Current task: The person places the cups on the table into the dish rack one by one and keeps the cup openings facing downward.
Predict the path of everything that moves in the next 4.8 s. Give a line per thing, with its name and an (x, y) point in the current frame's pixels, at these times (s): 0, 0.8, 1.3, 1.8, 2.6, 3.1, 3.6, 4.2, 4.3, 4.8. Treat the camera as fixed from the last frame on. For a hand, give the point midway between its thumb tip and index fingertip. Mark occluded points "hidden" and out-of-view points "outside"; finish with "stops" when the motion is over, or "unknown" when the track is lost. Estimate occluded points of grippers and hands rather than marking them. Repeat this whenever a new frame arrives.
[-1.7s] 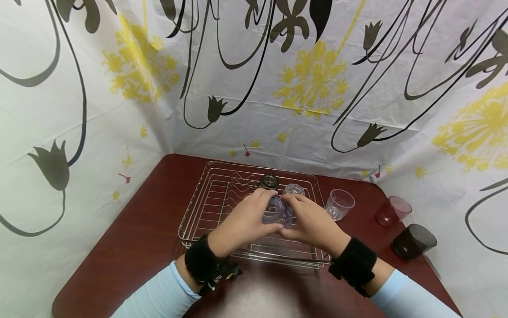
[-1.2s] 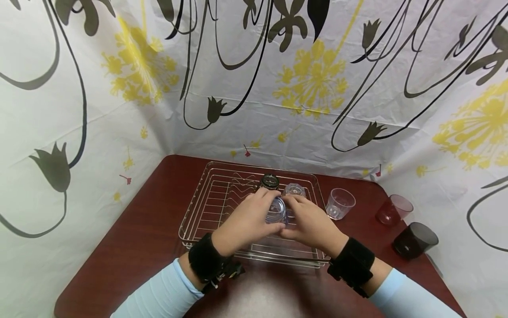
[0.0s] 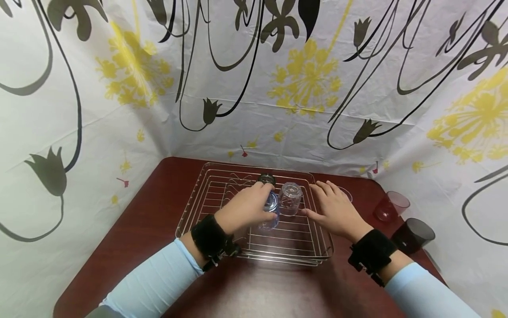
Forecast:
left hand: (278, 204) (280, 201) (280, 200) (280, 203) (278, 204) (278, 203) (278, 195) (275, 200) (273, 201) (262, 209)
right hand: (310, 199) (323, 199) (324, 201) (326, 203) stops

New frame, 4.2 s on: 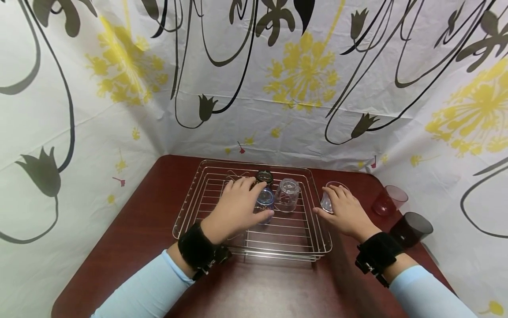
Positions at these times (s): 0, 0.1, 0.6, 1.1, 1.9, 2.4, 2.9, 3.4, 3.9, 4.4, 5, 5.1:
left hand: (272, 197) (270, 198) (259, 206) (255, 209) (254, 210) unknown

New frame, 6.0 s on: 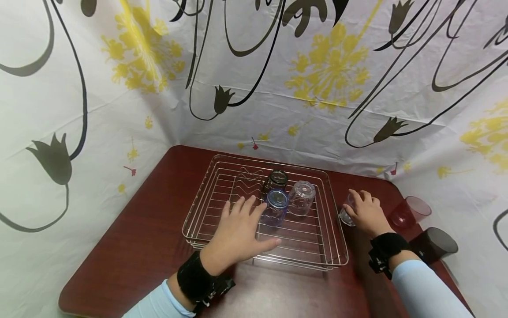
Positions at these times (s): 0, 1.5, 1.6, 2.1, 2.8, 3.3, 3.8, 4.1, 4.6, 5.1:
clear plastic cup: (349, 209) (357, 207) (357, 207) (349, 208) (322, 216) (307, 219) (293, 223) (285, 227) (281, 229) (284, 226)
right hand: (351, 198) (357, 196) (356, 195) (347, 197) (319, 206) (303, 211) (290, 216) (285, 219) (285, 223) (286, 225)

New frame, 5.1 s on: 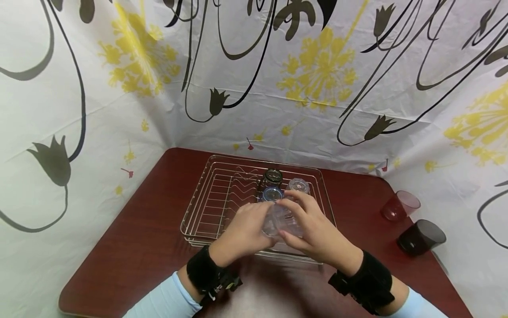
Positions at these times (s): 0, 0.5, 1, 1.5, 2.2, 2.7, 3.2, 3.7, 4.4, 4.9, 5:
clear plastic cup: (279, 221) (282, 217) (281, 216) (280, 217) (281, 217) (286, 218) (289, 217) (293, 220) (298, 216) stops
left hand: (279, 223) (279, 215) (279, 215) (281, 217) (289, 219) (295, 220) (299, 219) (302, 217) (310, 215) stops
right hand: (281, 218) (291, 216) (291, 218) (291, 219) (290, 219) (294, 222) (295, 221) (316, 208) (348, 199) (343, 201) (343, 202)

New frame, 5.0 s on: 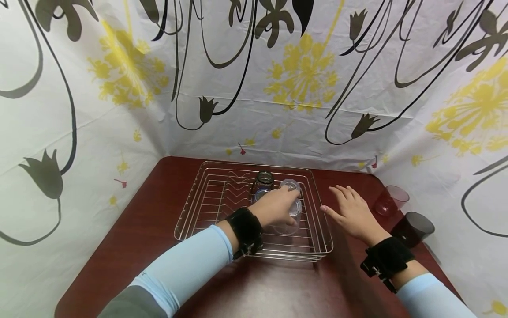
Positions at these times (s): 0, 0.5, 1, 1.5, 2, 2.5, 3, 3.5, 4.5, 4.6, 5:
left hand: (302, 211) (303, 210) (304, 209) (304, 210) (304, 210) (307, 207) (285, 198) (266, 200) (245, 209) stops

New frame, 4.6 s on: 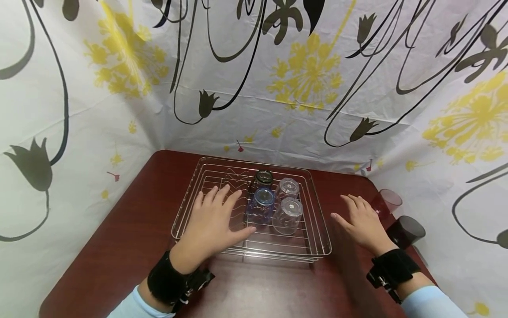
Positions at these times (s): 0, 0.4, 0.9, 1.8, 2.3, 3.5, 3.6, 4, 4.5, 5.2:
dark smoky plastic cup: (406, 232) (406, 232) (406, 232) (406, 232) (406, 232) (390, 228) (390, 228) (385, 226) (371, 220) (364, 220)
right hand: (341, 206) (354, 205) (375, 206) (403, 216) (404, 218) (396, 214) (396, 214) (389, 211) (374, 207) (366, 206)

